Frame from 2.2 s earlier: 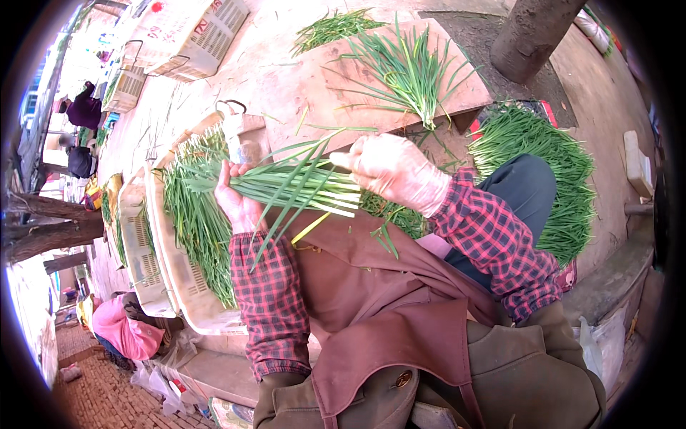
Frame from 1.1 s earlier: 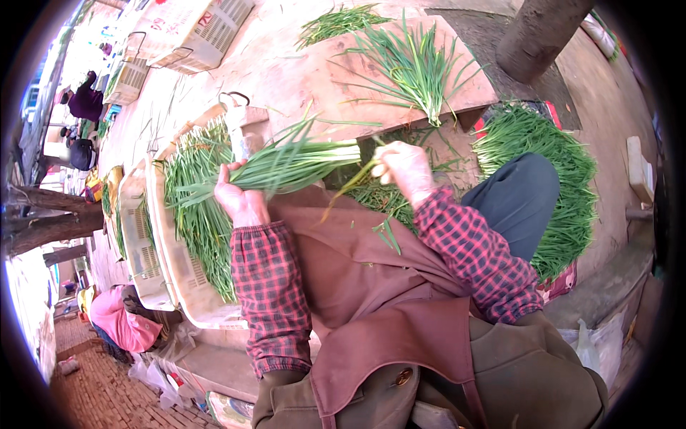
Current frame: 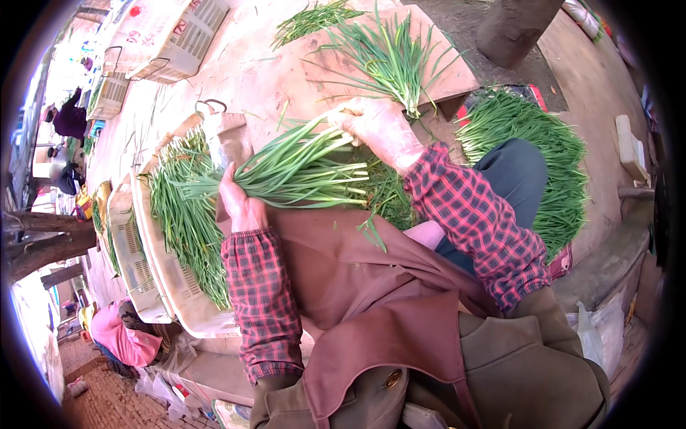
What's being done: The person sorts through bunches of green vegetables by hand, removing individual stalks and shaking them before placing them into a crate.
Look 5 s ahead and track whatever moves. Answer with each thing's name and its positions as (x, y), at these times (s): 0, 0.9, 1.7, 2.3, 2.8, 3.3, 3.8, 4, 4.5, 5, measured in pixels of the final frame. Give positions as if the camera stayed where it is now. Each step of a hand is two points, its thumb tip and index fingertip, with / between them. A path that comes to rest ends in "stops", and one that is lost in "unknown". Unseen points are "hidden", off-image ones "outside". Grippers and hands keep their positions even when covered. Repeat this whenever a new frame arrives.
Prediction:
bunch of green garlic chives: (289, 172) (280, 174) (272, 168) (280, 213) (323, 155) (329, 147) (321, 172) (323, 175) (323, 176) (333, 199)
left hand: (233, 163)/(241, 160) (216, 166)/(225, 159) (206, 171)/(215, 170) (220, 149)/(224, 170) (261, 101)/(269, 101) (359, 208)/(347, 189) (336, 226)/(344, 214) (335, 230)/(343, 217) (354, 233)/(347, 222) (358, 272)/(347, 258)
right hand: (337, 118)/(334, 119) (332, 164)/(341, 161) (331, 176)/(335, 170) (349, 157)/(333, 163) (331, 168)/(315, 168) (331, 150)/(324, 149) (350, 185)/(337, 174) (352, 188)/(337, 177) (347, 196)/(338, 186) (367, 192)/(365, 196)

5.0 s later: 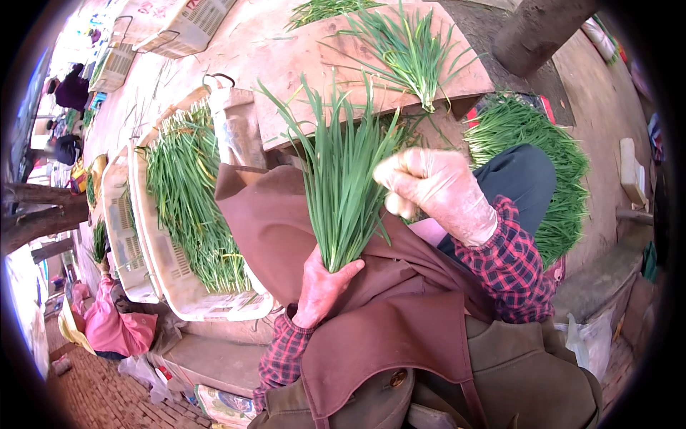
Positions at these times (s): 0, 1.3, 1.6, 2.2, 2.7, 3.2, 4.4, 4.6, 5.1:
bunch of green garlic chives: (342, 184) (340, 192) (336, 187) (328, 189) (310, 204) (309, 225) (310, 240) (312, 243) (318, 247)
left hand: (361, 263)/(351, 247) (358, 256)/(348, 248) (354, 253)/(346, 247) (353, 255)/(342, 247) (327, 275)/(321, 267) (321, 301)/(317, 296) (313, 315)/(306, 303) (314, 320)/(307, 307) (315, 322)/(309, 312)
right hand: (385, 178)/(381, 183) (371, 121)/(363, 113) (392, 171)/(386, 161) (358, 159)/(362, 166) (420, 140)/(416, 144) (360, 183)/(373, 177) (390, 164)/(388, 171) (370, 179)/(379, 186) (388, 177)/(387, 178)

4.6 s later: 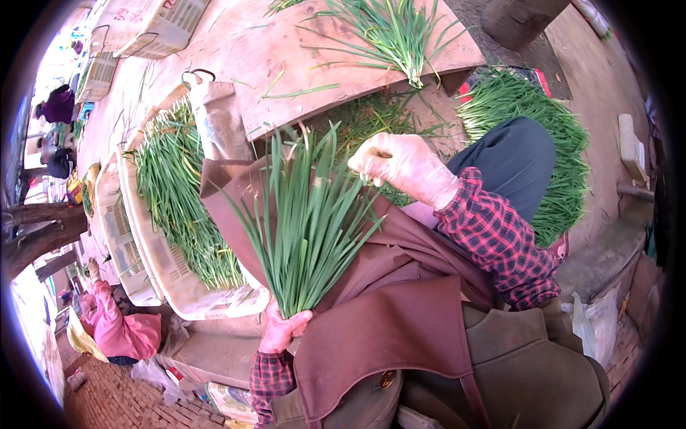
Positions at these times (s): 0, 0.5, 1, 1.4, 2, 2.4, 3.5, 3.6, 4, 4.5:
bunch of green garlic chives: (302, 234) (309, 237) (320, 239) (326, 250) (326, 249) (322, 241) stops
right hand: (353, 163)/(365, 170) (373, 160)/(372, 161) (350, 189)/(356, 204) (315, 226)/(335, 201) (305, 206)/(299, 185) (343, 135)/(337, 138) (340, 187)/(341, 191) (348, 158)/(346, 162) (314, 177)/(334, 172) (375, 155)/(379, 156)

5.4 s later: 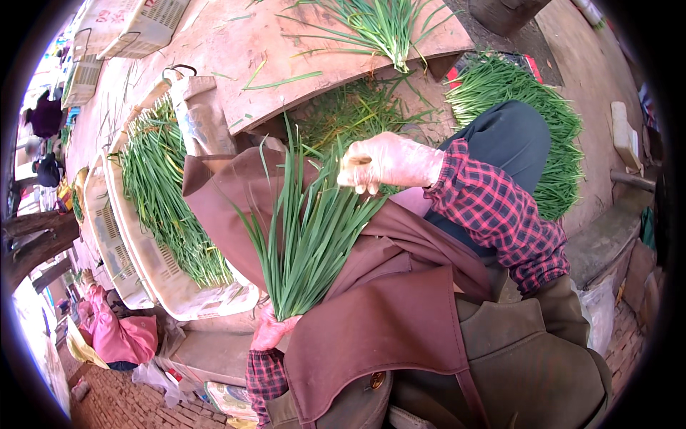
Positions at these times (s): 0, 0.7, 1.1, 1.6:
right hand: (343, 180)/(351, 182) (326, 193)/(340, 196) (333, 205)/(338, 214) (334, 171)/(320, 153)

